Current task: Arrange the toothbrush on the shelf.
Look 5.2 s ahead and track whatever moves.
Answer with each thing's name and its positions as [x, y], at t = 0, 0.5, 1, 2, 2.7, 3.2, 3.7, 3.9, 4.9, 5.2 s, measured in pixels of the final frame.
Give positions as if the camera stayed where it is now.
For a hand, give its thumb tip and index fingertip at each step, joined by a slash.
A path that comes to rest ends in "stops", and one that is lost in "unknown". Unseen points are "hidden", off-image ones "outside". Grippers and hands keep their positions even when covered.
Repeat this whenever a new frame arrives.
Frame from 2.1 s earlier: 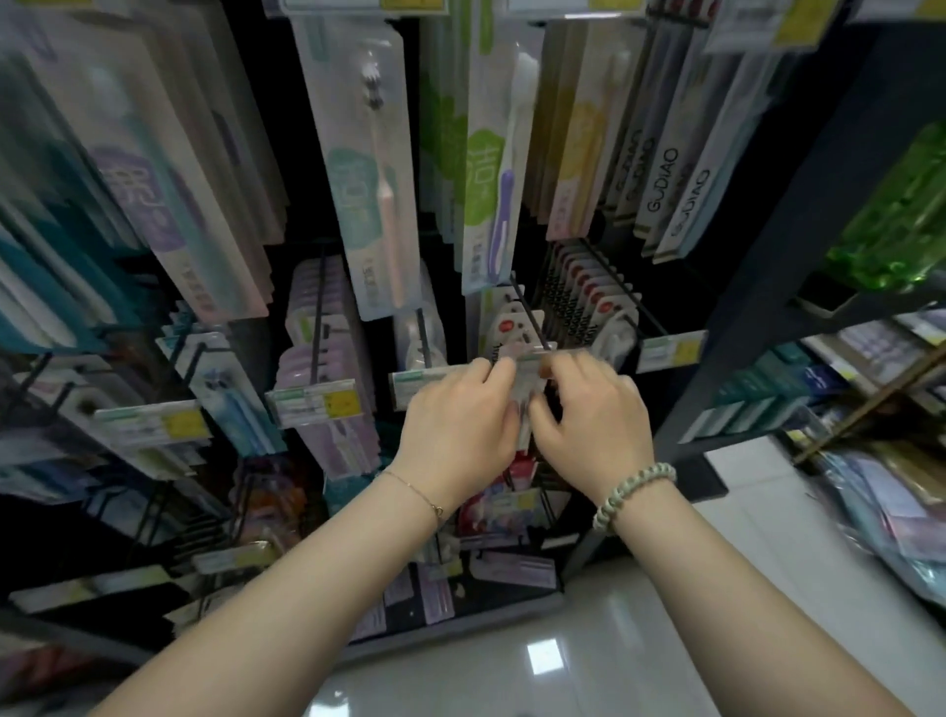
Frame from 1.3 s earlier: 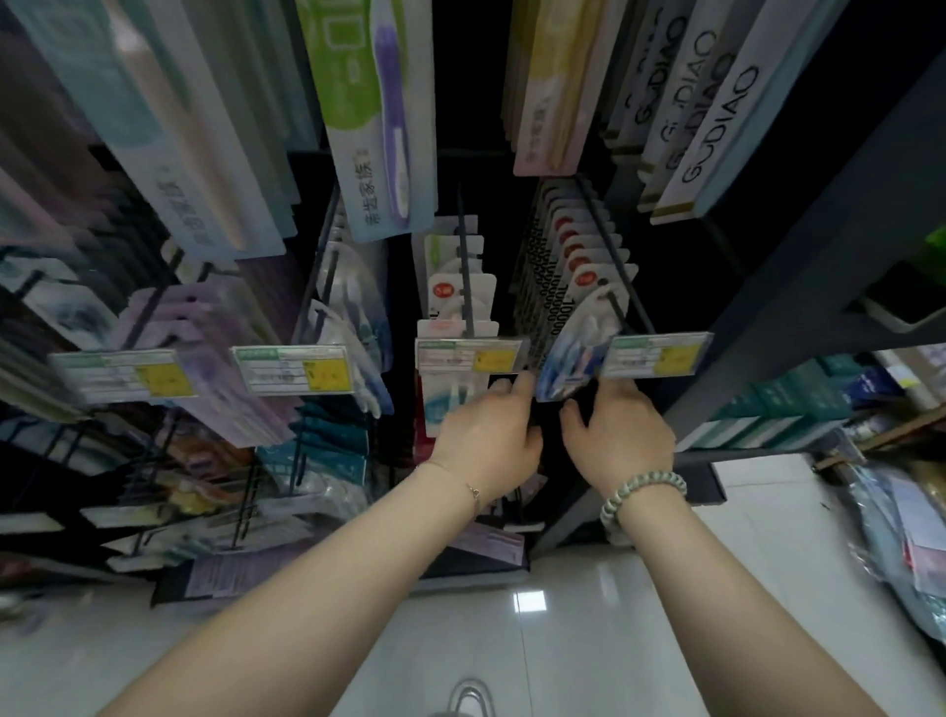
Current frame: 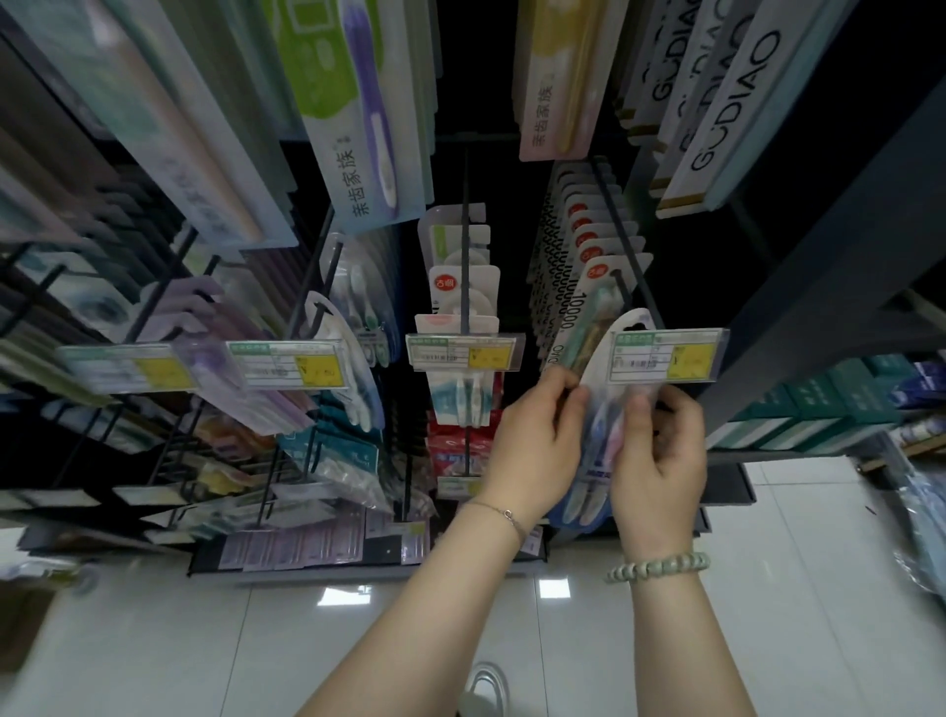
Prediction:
oval blue twin toothbrush pack (pink and blue brushes): [603, 429] [522, 451] [345, 437] [321, 431] [326, 368] [326, 368] [326, 368] [326, 368] [326, 368] hidden
white and teal Nice twin toothbrush pack: [461, 384] [461, 384] [461, 384] [461, 384] [461, 384] [461, 384] [454, 389] [449, 394] [350, 454] [318, 479]
oval blue twin toothbrush pack (green and blue brushes): hidden hidden hidden hidden hidden hidden [463, 308] [463, 308] [454, 409] [426, 454]
left hand: [584, 388]/[585, 406] [503, 426]/[506, 447] [332, 427]/[343, 445] [304, 394]/[312, 402] [351, 426]/[346, 403] [439, 394]/[435, 354] [433, 372]/[449, 357] [424, 371]/[436, 365] [346, 430]/[352, 432] [307, 444]/[312, 459]
right hand: [640, 395]/[639, 384] [540, 436]/[549, 419] [357, 429]/[379, 411] [333, 390]/[348, 381] [373, 404]/[388, 381] [486, 404]/[497, 405] [504, 366]/[504, 345] [503, 357]/[494, 334] [499, 367]/[484, 375] [468, 403]/[457, 415]

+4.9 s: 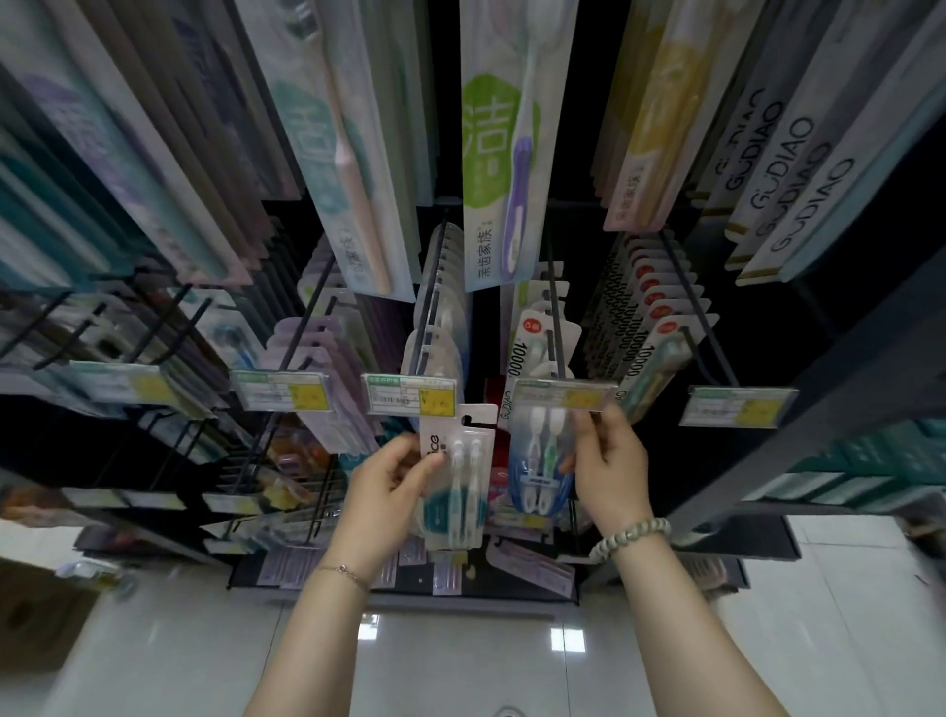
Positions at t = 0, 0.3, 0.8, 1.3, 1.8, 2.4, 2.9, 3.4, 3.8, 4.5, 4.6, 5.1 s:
white and teal Nice twin toothbrush pack: [454, 478] [421, 500] [357, 512] [352, 504] [378, 498] [418, 492] [428, 490] [436, 502] [434, 519] [556, 502] [569, 498] [609, 501]
oval blue twin toothbrush pack (green and blue brushes): [541, 444] [517, 481] [442, 474] [441, 459] [445, 414] [432, 393] stops
Gudiao 10000 twin toothbrush pack: [532, 347] [532, 347] [532, 347] [532, 347] [532, 347] [535, 376] [528, 383] [534, 450] [533, 466] [639, 476] [647, 470] [675, 474]
left hand: [440, 455]/[447, 458] [406, 466]/[407, 480] [351, 486]/[359, 489] [353, 480]/[362, 483] [375, 472]/[382, 477] [409, 464]/[407, 478] [416, 461]/[409, 478] [427, 471]/[434, 477] [436, 476]/[442, 485] [525, 460]/[520, 475] [538, 455]/[528, 474] [562, 464]/[567, 473]
right hand: [578, 408]/[565, 414] [550, 439]/[540, 449] [460, 415]/[457, 430] [467, 402]/[460, 413] [465, 396]/[459, 395] [552, 400]/[576, 360] [559, 386]/[560, 366] [576, 404]/[559, 397] [578, 414]/[560, 420] [686, 432]/[670, 431] [700, 431]/[683, 427] [725, 412]/[706, 413]

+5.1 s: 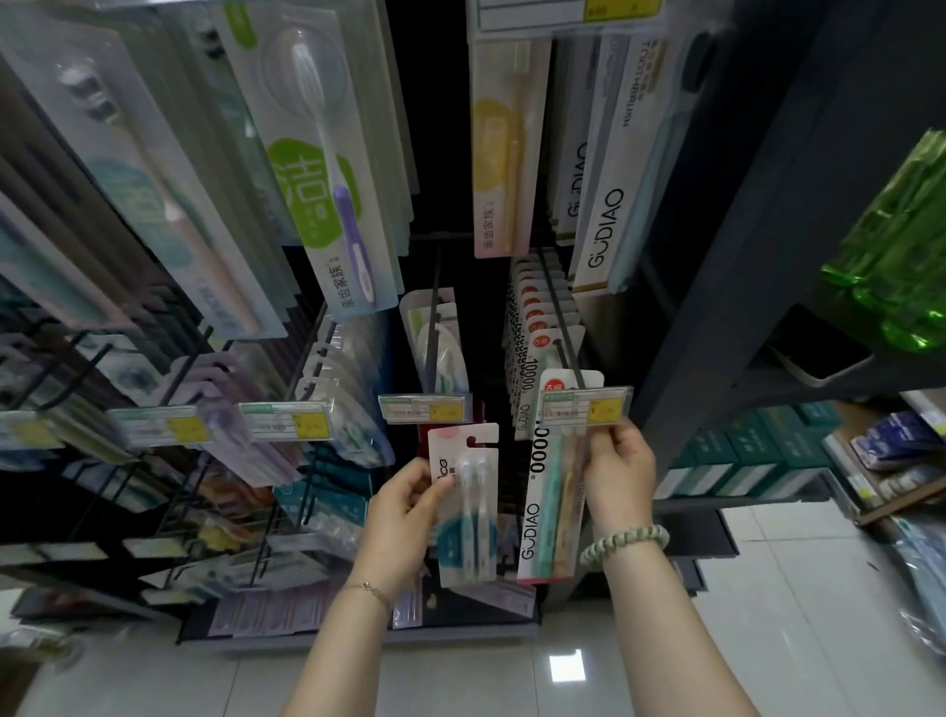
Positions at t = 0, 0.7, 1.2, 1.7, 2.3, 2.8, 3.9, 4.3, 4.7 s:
white and teal Nice twin toothbrush pack: [466, 504] [464, 502] [441, 504] [404, 504] [364, 487] [351, 491] [317, 527] [273, 535] [258, 526]
Gudiao 10000 twin toothbrush pack: [556, 476] [566, 475] [550, 397] stops
oval blue twin toothbrush pack (green and blue brushes): [440, 359] [440, 359] [440, 359] [440, 359] [437, 375] [434, 385] [386, 491] [334, 490] [321, 482]
left hand: [449, 475]/[455, 484] [445, 476]/[455, 483] [422, 475]/[429, 486] [388, 477]/[396, 484] [351, 460]/[355, 461] [339, 467]/[341, 469] [298, 505]/[306, 511] [253, 514]/[263, 519] [236, 503]/[246, 511]
right hand: [593, 415]/[577, 416] [602, 421]/[584, 411] [587, 404]/[577, 402] [485, 415]/[487, 403] [458, 362]/[458, 343] [451, 368]/[446, 367] [413, 439]/[400, 446] [356, 428]/[345, 439] [355, 427]/[342, 432]

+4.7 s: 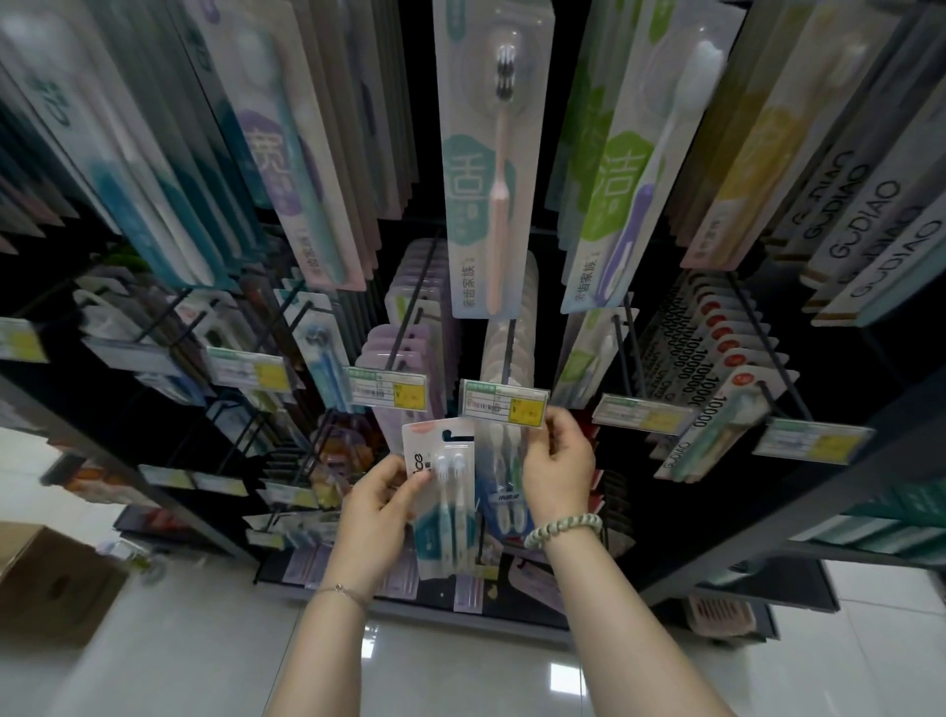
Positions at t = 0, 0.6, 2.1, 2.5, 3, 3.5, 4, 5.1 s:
white and teal Nice twin toothbrush pack: [442, 497] [441, 492] [468, 508] [484, 506] [505, 534] [500, 558] [451, 535] [326, 391]
oval blue twin toothbrush pack (green and blue brushes): [506, 466] [504, 435] [505, 418] stops
green-label pack with pale blue toothbrush: [587, 359] [587, 359] [583, 363] [580, 402] [568, 468] [565, 517] [535, 495] [444, 375]
left hand: [424, 472]/[430, 481] [425, 466]/[431, 473] [447, 487]/[455, 494] [460, 481]/[468, 489] [477, 507]/[485, 513] [472, 533]/[480, 538] [411, 507]/[437, 509] [281, 321]/[308, 316]
right hand: [535, 417]/[523, 421] [532, 409]/[520, 403] [596, 392]/[597, 392] [600, 401]/[600, 388] [590, 440]/[588, 444] [588, 494]/[582, 506] [563, 472]/[556, 482] [471, 324]/[451, 338]

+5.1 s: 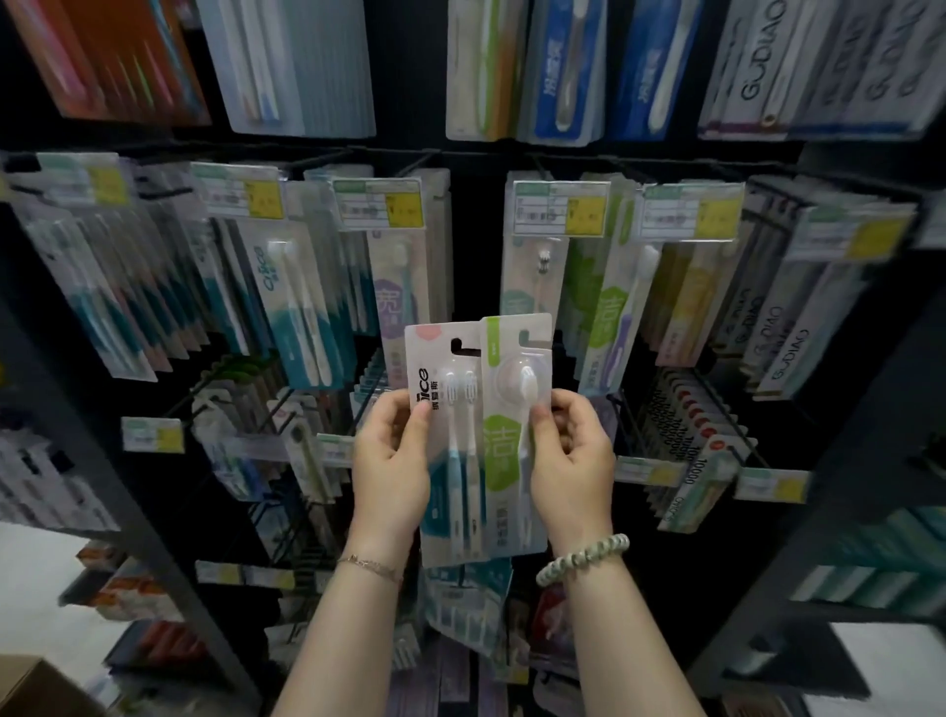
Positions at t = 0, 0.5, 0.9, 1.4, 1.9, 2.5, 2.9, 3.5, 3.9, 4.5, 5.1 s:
white and teal Nice twin toothbrush pack: [449, 444] [505, 398] [515, 371] [511, 368] [494, 373] [470, 407] [410, 457] [400, 520] [397, 513] [394, 486] [390, 479]
green-label pack with pale blue toothbrush: [516, 435] [602, 380] [626, 326] [631, 315] [629, 308] [594, 328] stops
left hand: [423, 400]/[440, 396] [479, 350]/[496, 349] [487, 326]/[502, 325] [486, 324]/[501, 326] [466, 330]/[481, 327] [443, 364]/[458, 363] [386, 423]/[400, 422] [379, 496]/[388, 500] [377, 500]/[385, 498] [374, 478]/[383, 473] [368, 470]/[379, 465]
right hand: [540, 397]/[529, 406] [624, 335]/[612, 345] [648, 280]/[639, 291] [658, 269]/[650, 277] [661, 284]/[653, 287] [545, 360]/[548, 350] [474, 431]/[476, 419] [444, 519]/[446, 507] [467, 521]/[470, 516] [453, 458]/[473, 430] [470, 448]/[466, 445]

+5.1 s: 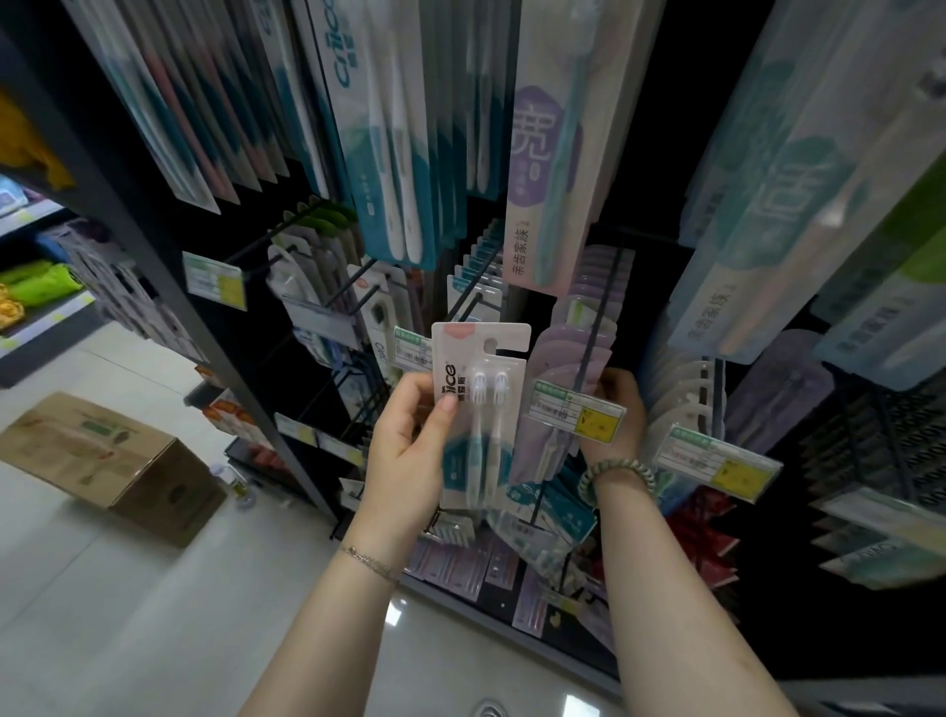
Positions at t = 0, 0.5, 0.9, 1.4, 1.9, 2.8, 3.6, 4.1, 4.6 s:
white and teal Nice twin toothbrush pack: [477, 415] [473, 420] [475, 432] [469, 468] [458, 514] [563, 377] [722, 255] [712, 240] [654, 253]
green-label pack with purple toothbrush: [584, 316] [574, 338] [601, 407] [601, 492] [618, 597] [777, 445] outside outside outside
left hand: [450, 395]/[466, 394] [447, 397]/[463, 397] [449, 408]/[464, 408] [445, 440]/[459, 438] [433, 480]/[447, 481] [532, 318]/[560, 298] [702, 181]/[739, 165] [688, 166]/[721, 151] [621, 175]/[662, 155]
right hand: [586, 383]/[583, 377] [576, 386]/[574, 385] [592, 422]/[607, 415] [615, 480]/[616, 490] [635, 564]/[632, 567] [838, 378]/[815, 380] outside outside outside

